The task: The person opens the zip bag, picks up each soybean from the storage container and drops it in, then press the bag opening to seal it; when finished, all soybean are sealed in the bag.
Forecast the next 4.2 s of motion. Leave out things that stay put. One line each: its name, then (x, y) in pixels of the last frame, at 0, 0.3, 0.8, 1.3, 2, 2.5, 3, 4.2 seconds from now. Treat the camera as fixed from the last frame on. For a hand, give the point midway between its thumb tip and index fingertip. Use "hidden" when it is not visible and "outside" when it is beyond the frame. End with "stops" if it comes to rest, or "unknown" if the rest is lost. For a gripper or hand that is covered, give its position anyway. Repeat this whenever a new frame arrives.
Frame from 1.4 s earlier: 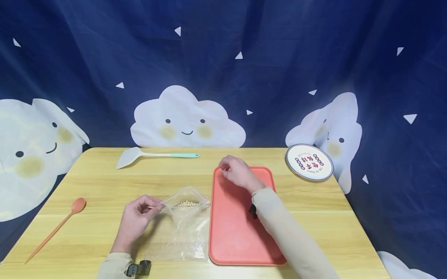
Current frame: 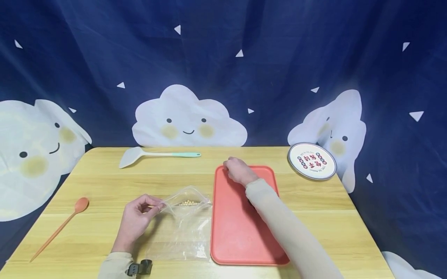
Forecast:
clear plastic zip bag: (182, 226) (182, 227) (181, 226) (181, 226) (181, 226) (181, 227) (181, 226) (180, 213)
small pale soybean: (226, 168) (230, 169) (236, 169) (235, 172) (206, 190) hidden hidden hidden
left hand: (159, 208) (159, 208) (160, 207) (160, 208) (160, 208) (161, 208) (160, 208) (139, 196)
right hand: (226, 172) (229, 173) (232, 171) (224, 174) (193, 192) (186, 201) (195, 191) (205, 189)

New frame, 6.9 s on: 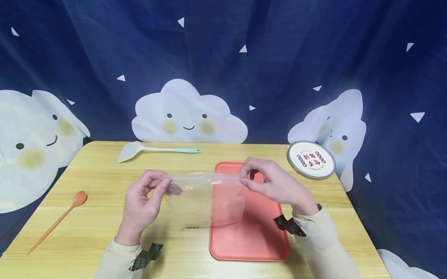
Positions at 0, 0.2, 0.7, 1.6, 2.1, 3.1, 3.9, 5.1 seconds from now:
left hand: (168, 181) (168, 181) (181, 182) (184, 180) (183, 180) (176, 179) (166, 177) (163, 176)
right hand: (241, 182) (239, 174) (214, 172) (188, 181) (188, 181) (202, 174) (224, 172) (230, 171)

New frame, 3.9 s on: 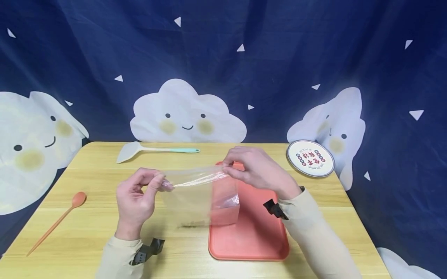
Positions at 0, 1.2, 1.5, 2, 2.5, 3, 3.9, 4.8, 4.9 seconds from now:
clear plastic zip bag: (200, 199) (200, 199) (199, 199) (201, 200) (197, 197) (192, 196) (170, 202) (175, 199) (176, 199)
left hand: (163, 177) (160, 177) (163, 177) (168, 177) (158, 175) (149, 175) (126, 175) (155, 159) (156, 160)
right hand: (222, 172) (228, 171) (216, 172) (211, 173) (216, 171) (222, 172) (207, 181) (200, 165) (201, 166)

